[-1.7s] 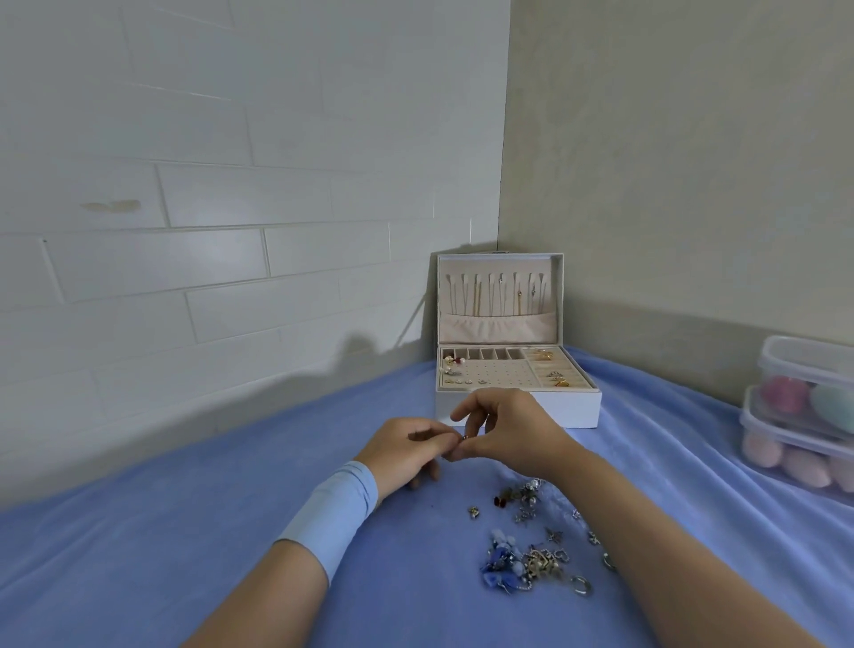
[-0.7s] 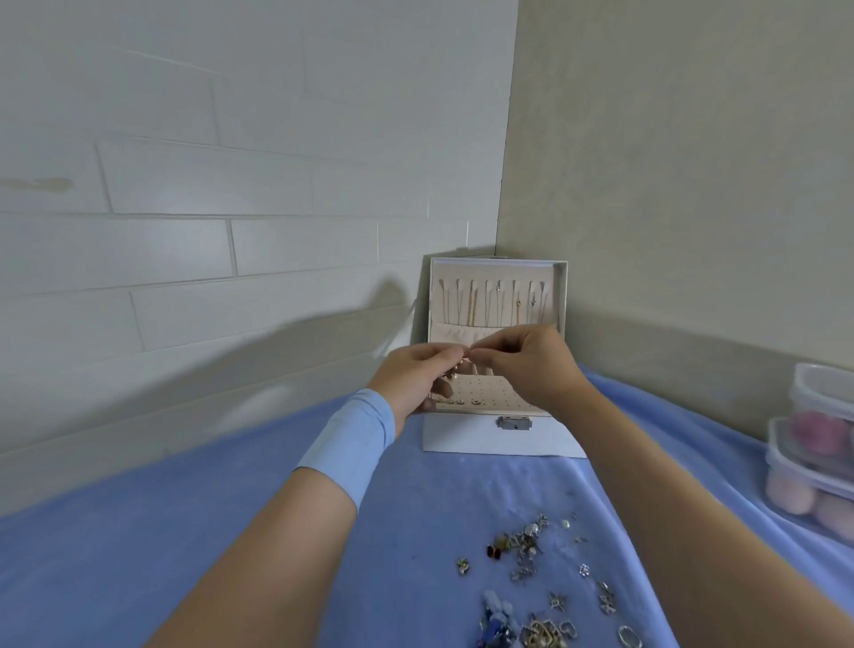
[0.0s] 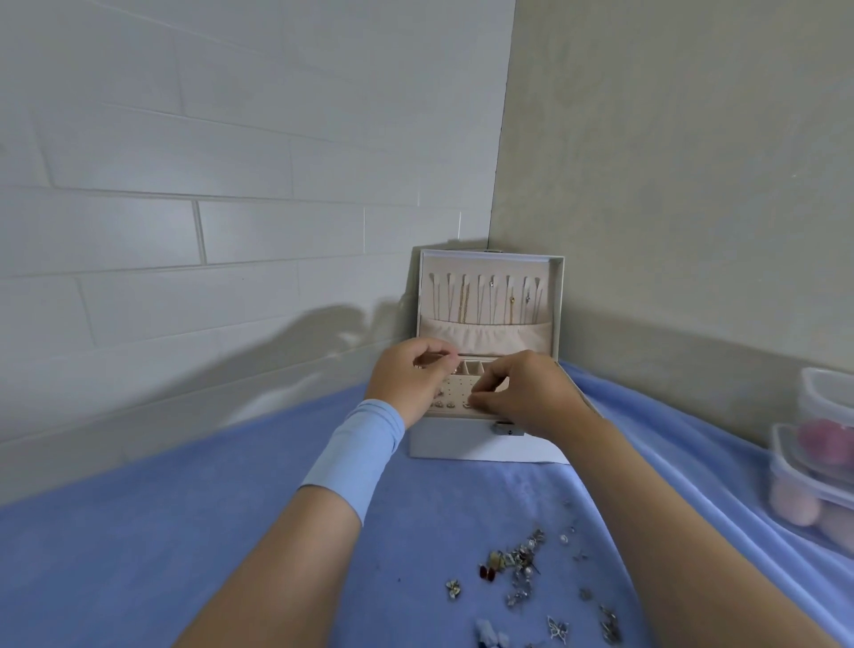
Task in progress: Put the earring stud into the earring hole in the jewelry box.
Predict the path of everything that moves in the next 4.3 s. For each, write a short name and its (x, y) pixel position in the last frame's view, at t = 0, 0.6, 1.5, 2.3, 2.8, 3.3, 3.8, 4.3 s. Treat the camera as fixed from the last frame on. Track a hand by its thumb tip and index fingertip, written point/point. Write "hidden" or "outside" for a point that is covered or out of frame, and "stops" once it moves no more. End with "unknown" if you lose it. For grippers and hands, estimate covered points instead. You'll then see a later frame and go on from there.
left hand: (450, 357)/(458, 355) (454, 357)/(459, 355) (471, 345)/(482, 351) (447, 338)/(457, 339) (432, 381)/(442, 382) (438, 382)/(449, 380) (463, 392)/(465, 395) (521, 519)/(523, 513)
right hand: (472, 399)/(476, 402) (473, 401)/(474, 405) (474, 359)/(474, 351) (465, 346)/(464, 343) (452, 379)/(447, 379) (454, 385)/(442, 386) (481, 425)/(470, 428) (536, 530)/(522, 529)

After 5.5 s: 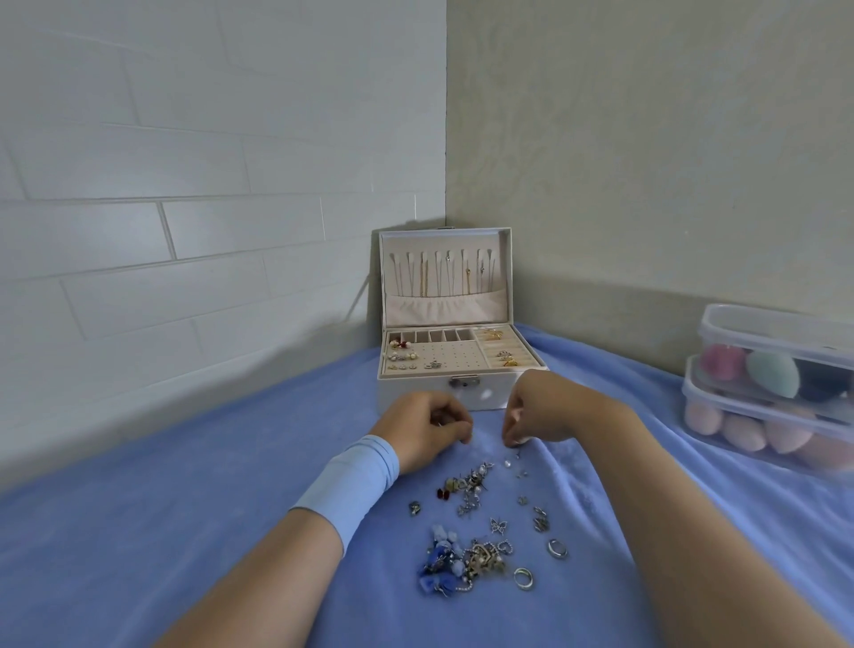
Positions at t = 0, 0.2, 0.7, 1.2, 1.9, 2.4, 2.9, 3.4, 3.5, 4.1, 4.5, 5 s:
tiny stud earring: (511, 442) (515, 442) (467, 404) (446, 312) (447, 359) (444, 361) (444, 362) hidden hidden hidden hidden hidden
left hand: (466, 427)/(469, 429) (465, 428)/(473, 414) (460, 394)/(461, 394) (437, 314)/(443, 321) (424, 312)/(435, 310) (422, 315)/(434, 311) (424, 315)/(436, 311) (426, 320)/(435, 311) (431, 321)/(433, 309) (442, 341)/(448, 337) (449, 356)/(452, 359) (447, 350)/(452, 341)
right hand: (512, 442)/(520, 441) (520, 442)/(520, 436) (469, 404)/(466, 398) (449, 316)/(444, 302) (452, 355)/(445, 359) (450, 354)/(444, 358) (451, 357)/(443, 361) (445, 340)/(440, 336) (439, 325)/(437, 318) (460, 350)/(458, 351) (459, 355)/(450, 358) (457, 350)/(458, 354)

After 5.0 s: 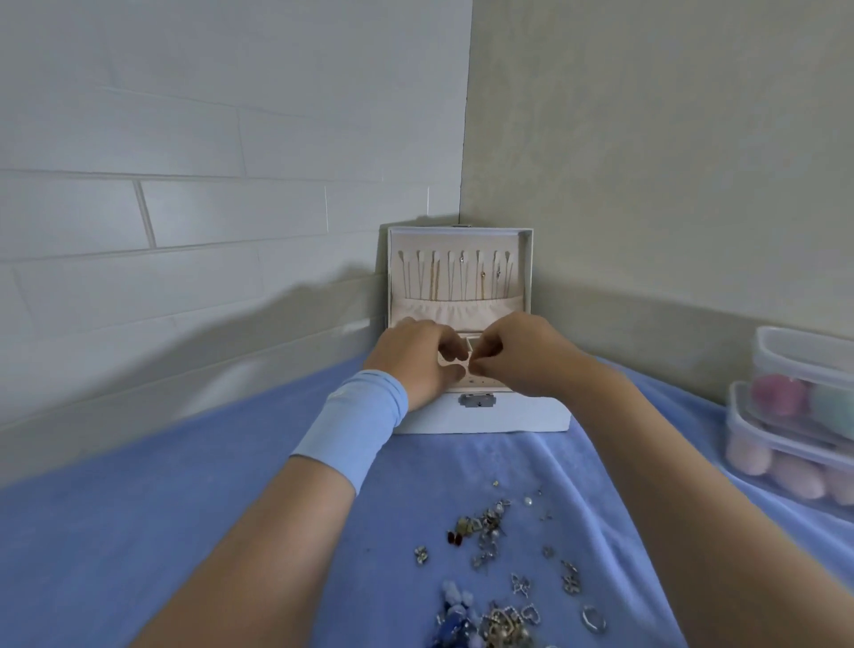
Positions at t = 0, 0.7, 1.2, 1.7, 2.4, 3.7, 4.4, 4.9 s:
small gold stud earring: (495, 484) (497, 489) (494, 439) (450, 364) (457, 354) (480, 357) (485, 379) hidden
left hand: (461, 365)/(467, 355) (494, 483)/(503, 481) (492, 439)/(497, 442) (447, 365)/(454, 371) (453, 355)/(459, 358) (479, 355)/(484, 357) (485, 376)/(488, 376) (431, 451)/(427, 453)
right hand: (472, 365)/(473, 370) (543, 493)/(531, 486) (537, 463)/(538, 469) (475, 365)/(476, 372) (486, 369)/(484, 377) (495, 361)/(493, 363) (490, 375)/(488, 378) (442, 454)/(432, 457)

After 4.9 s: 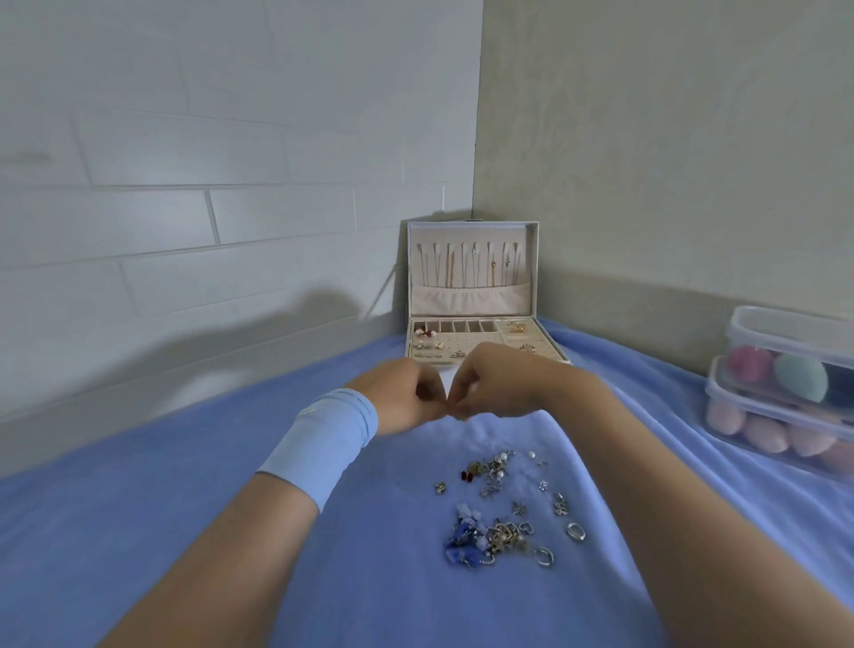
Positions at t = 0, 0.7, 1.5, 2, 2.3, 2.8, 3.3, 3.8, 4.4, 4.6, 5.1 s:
dark red stud earring: (470, 477) (449, 425) (428, 371) (438, 299) (448, 317) (448, 342) (456, 346) stops
dark red stud earring: (464, 476) (444, 426) (423, 375) (433, 305) (433, 312) (427, 308) (442, 296) (447, 321) (449, 341) stops
left hand: (446, 408)/(443, 410) (438, 463)/(440, 464) (430, 386)/(428, 402) (437, 308)/(439, 320) (432, 310)/(431, 318) (426, 304)/(425, 312) (440, 289)/(444, 308) (446, 320)/(451, 325) (448, 342)/(453, 346) (447, 342)/(452, 347) (454, 332)/(458, 334)
right hand: (455, 411)/(447, 414) (457, 482)/(449, 466) (431, 373)/(428, 372) (441, 301)/(439, 297) (448, 318)/(447, 320) (449, 338)/(447, 342) (441, 313)/(445, 301) (461, 318)/(462, 324) (464, 338)/(466, 345) (459, 339)/(459, 343) (462, 332)/(470, 346)

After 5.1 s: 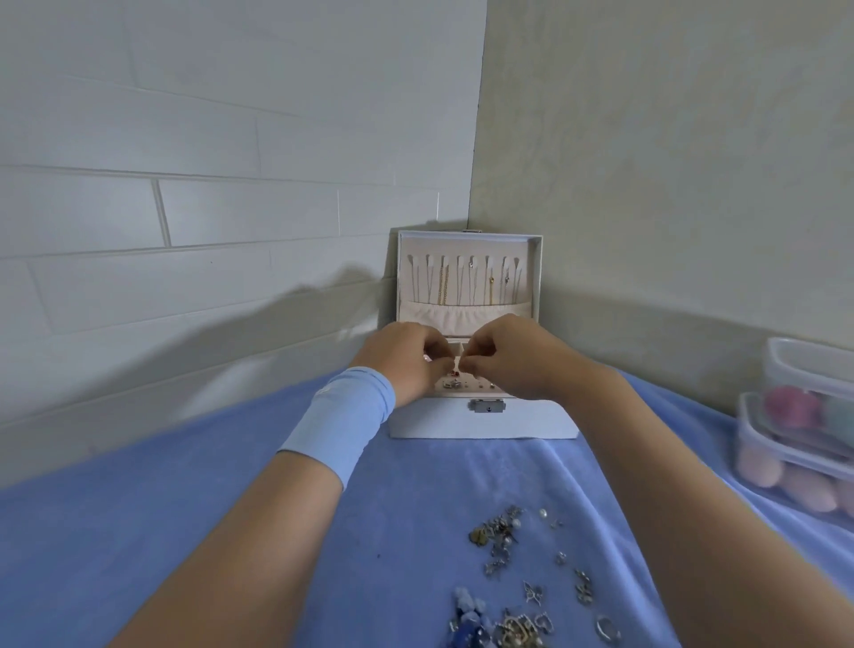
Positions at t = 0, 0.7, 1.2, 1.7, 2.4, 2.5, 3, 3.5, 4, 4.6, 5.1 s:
pearl stud earring: (543, 513) (536, 514) (514, 453) (491, 367) (466, 373) (469, 375) (460, 374) hidden hidden hidden hidden
left hand: (451, 359)/(456, 361) (517, 496)/(527, 494) (514, 494)/(512, 495) (477, 361)/(483, 363) (450, 338)/(459, 340) (448, 336)/(458, 339) (449, 334)/(461, 335) (453, 317)/(461, 314) (460, 335)/(472, 339) (463, 369)/(470, 374) (465, 366)/(471, 368)
right hand: (461, 360)/(470, 376) (534, 513)/(542, 511) (530, 455)/(522, 465) (493, 369)/(492, 366) (470, 372)/(462, 375) (474, 372)/(465, 375) (465, 372)/(455, 377) (462, 332)/(459, 325) (481, 342)/(482, 343) (486, 369)/(474, 371) (482, 364)/(472, 371)

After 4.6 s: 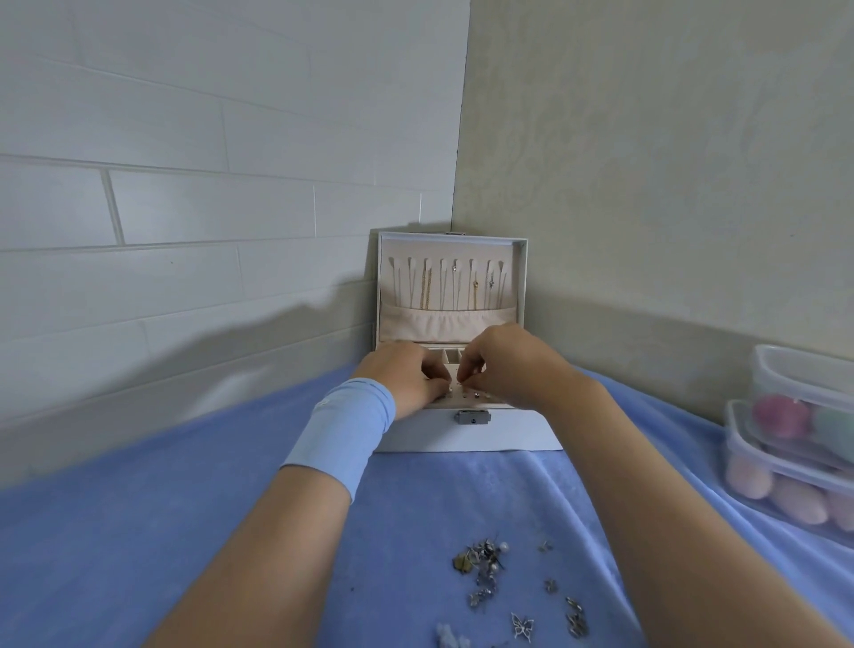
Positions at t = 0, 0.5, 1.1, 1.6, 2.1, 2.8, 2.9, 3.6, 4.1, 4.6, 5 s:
small silver flower stud: (550, 585) (550, 585) (550, 585) (550, 570) (518, 511) (517, 514) (514, 487) (472, 370) (470, 385) hidden hidden
left hand: (445, 378)/(453, 383) (447, 374)/(454, 376) (513, 523)/(514, 522) (562, 604)/(564, 576) (504, 508)/(512, 501) (491, 484)/(502, 494) (487, 469)/(494, 477) (463, 348)/(459, 351) (458, 344)/(457, 348) (465, 341)/(466, 346) (468, 320)/(472, 330)
right hand: (469, 377)/(457, 379) (465, 373)/(455, 379) (552, 555)/(546, 534) (551, 548)/(540, 532) (528, 526)/(524, 516) (518, 516)/(527, 519) (522, 485)/(528, 499) (471, 370)/(473, 375) (472, 382)/(465, 385) (474, 366)/(467, 362) (466, 340)/(471, 330)

